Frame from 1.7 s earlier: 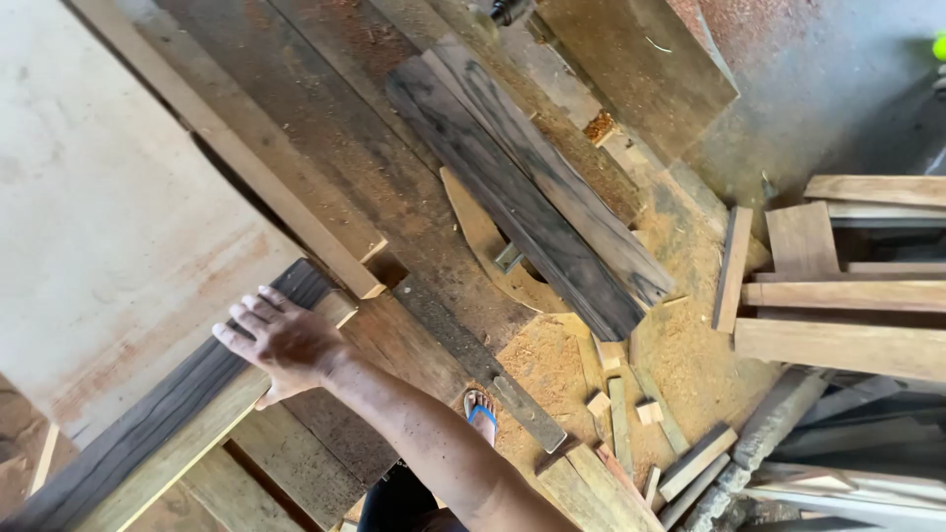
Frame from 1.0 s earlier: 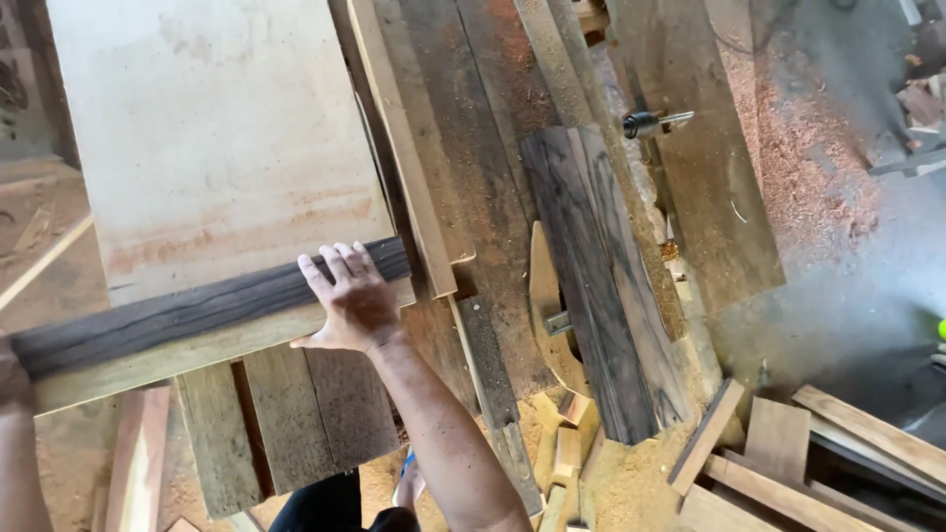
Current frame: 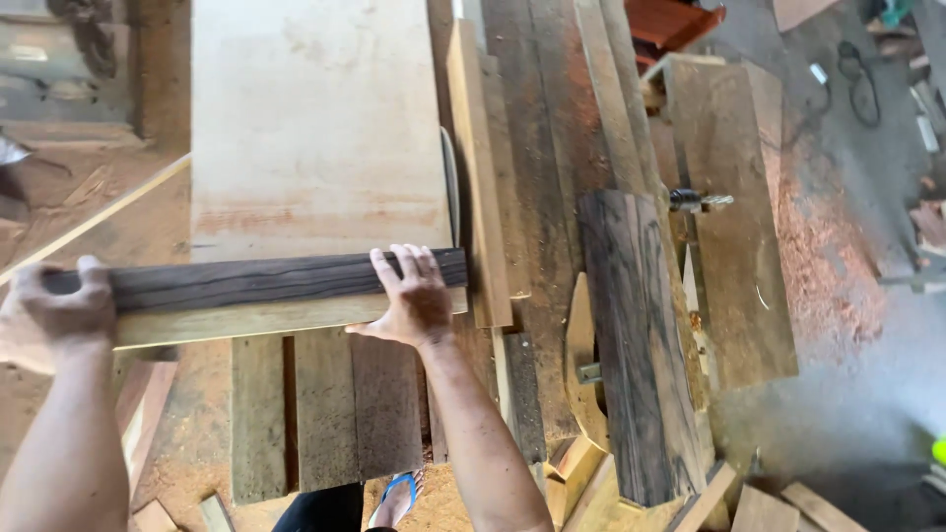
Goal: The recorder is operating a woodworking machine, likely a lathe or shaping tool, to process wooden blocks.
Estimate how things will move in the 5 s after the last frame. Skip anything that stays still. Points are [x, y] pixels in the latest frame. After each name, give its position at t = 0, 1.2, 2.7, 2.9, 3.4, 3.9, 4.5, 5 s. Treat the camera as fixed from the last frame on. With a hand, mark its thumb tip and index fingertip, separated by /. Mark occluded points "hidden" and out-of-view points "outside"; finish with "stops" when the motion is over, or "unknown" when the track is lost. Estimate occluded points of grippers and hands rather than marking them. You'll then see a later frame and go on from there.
dark wooden block: [254, 281] [255, 261] [253, 240] [254, 240] [254, 234] [255, 226] [256, 216] [258, 210]
pale plywood saw sled: [318, 133] [320, 115] [318, 99] [320, 98] [319, 92] [321, 86] [321, 79] [318, 70]
left hand: [84, 281]/[63, 285] [93, 256]/[80, 263] [90, 241]/[72, 243] [92, 238]/[73, 244] [96, 232]/[76, 236] [97, 220]/[77, 226] [100, 214]/[78, 218] [100, 205]/[82, 212]
right hand: [349, 331]/[379, 250] [352, 310]/[383, 227] [349, 292]/[382, 211] [349, 290]/[382, 209] [350, 287]/[382, 204] [351, 279]/[383, 197] [351, 270]/[384, 189] [352, 261]/[384, 181]

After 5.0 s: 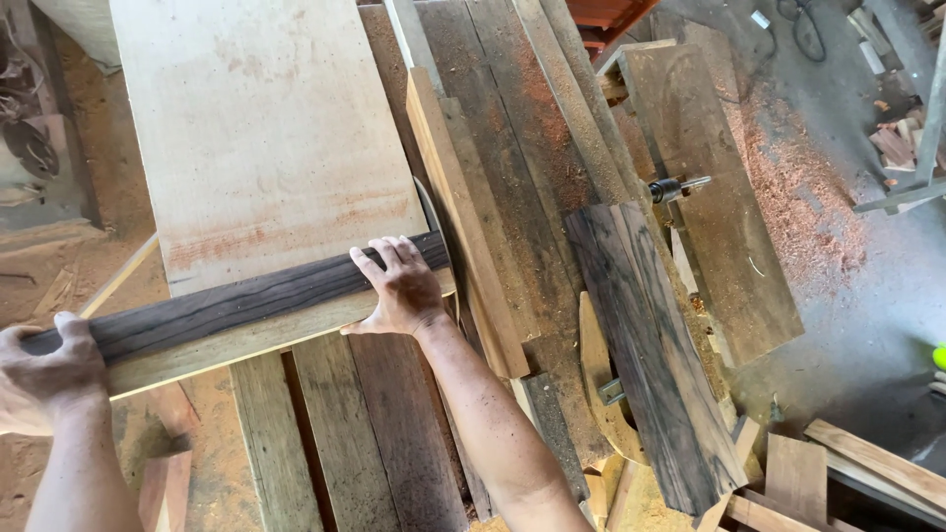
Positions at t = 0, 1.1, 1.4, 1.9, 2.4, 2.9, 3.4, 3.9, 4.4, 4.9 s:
dark wooden block: [236, 303] [332, 438] [372, 405] [445, 449] outside outside outside outside outside outside
pale plywood saw sled: [266, 136] [276, 194] [450, 397] stops
left hand: [69, 336]/[51, 347] [233, 423]/[230, 412] [257, 387]/[257, 372] unknown
right hand: [345, 335]/[360, 247] [396, 481]/[423, 393] [470, 409]/[501, 379] [538, 450]/[557, 405] outside outside outside outside outside outside

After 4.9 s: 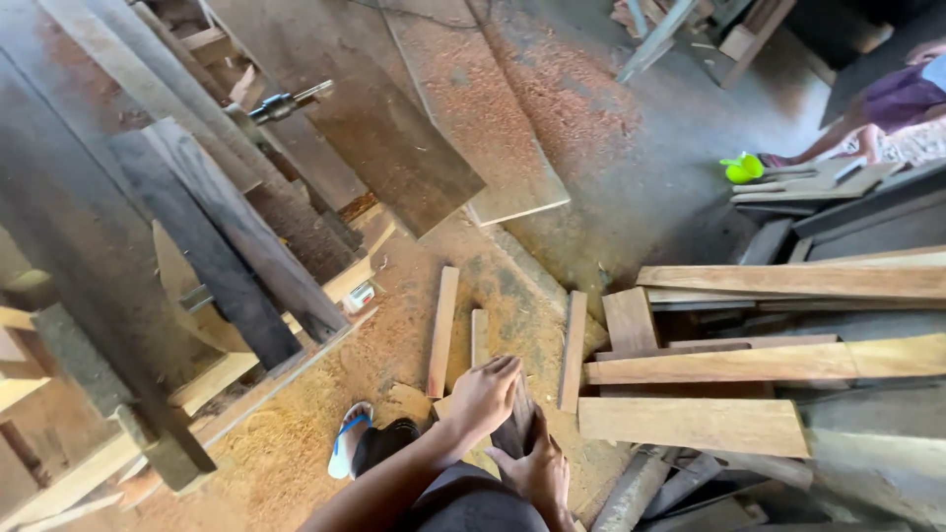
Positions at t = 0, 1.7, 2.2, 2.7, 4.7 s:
dark wooden block: [514, 421] hidden hidden [492, 304] hidden
streaked grey-brown wooden block: [244, 229] [244, 229] [244, 229] [244, 229] [268, 281]
dark grey wooden block: [204, 251] [204, 251] [204, 251] [204, 251] [194, 308]
left hand: [516, 377]/[519, 361] [395, 322]/[378, 327] [476, 348]/[475, 357] [496, 377]/[486, 332] [133, 278]/[215, 263]

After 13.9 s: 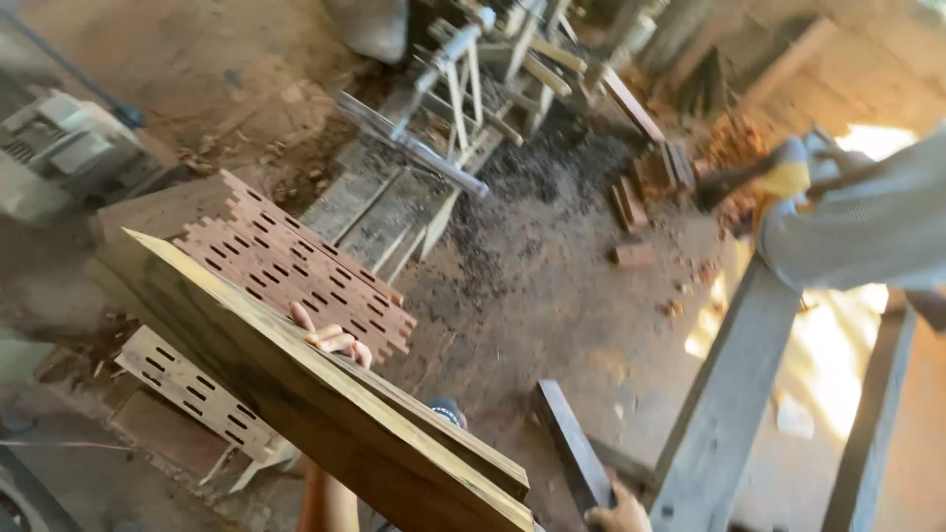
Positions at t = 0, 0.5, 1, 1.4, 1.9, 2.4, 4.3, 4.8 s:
dark wooden block: hidden [460, 221] [382, 164] [405, 173] stops
streaked grey-brown wooden block: [377, 392] [318, 203] [302, 241] [361, 178] [369, 179] stops
dark grey wooden block: [303, 406] [267, 214] [321, 230] [342, 236] [316, 209] [333, 157] hidden hidden
left hand: [298, 329]/[295, 306] [276, 214]/[279, 196] [305, 252]/[308, 224] [346, 234]/[349, 233] [340, 195]/[312, 203] [357, 158]/[323, 159] unknown

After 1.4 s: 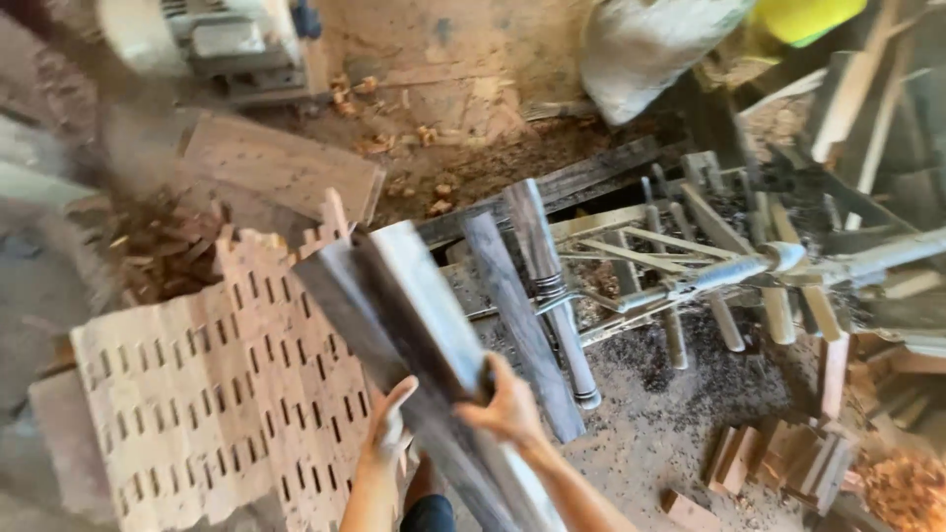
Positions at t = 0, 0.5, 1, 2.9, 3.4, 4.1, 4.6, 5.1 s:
streaked grey-brown wooden block: [458, 355] [478, 303] [479, 311] stops
dark grey wooden block: [392, 377] [380, 348] [439, 336] hidden hidden [500, 399] [488, 388] [486, 379]
long wooden-handled chisel: [801, 273] [801, 273] [801, 273] [801, 273] [794, 269] [764, 479] [551, 473] [525, 474]
left hand: [394, 391]/[405, 367] [419, 356]/[385, 326] [466, 360]/[425, 329] unknown
right hand: [455, 413]/[482, 359] [475, 334]/[497, 302] [464, 420]/[508, 300] [783, 296]/[811, 279] [805, 321]/[811, 316] [731, 488]/[737, 464] [565, 498]/[549, 446] [530, 492]/[520, 440]

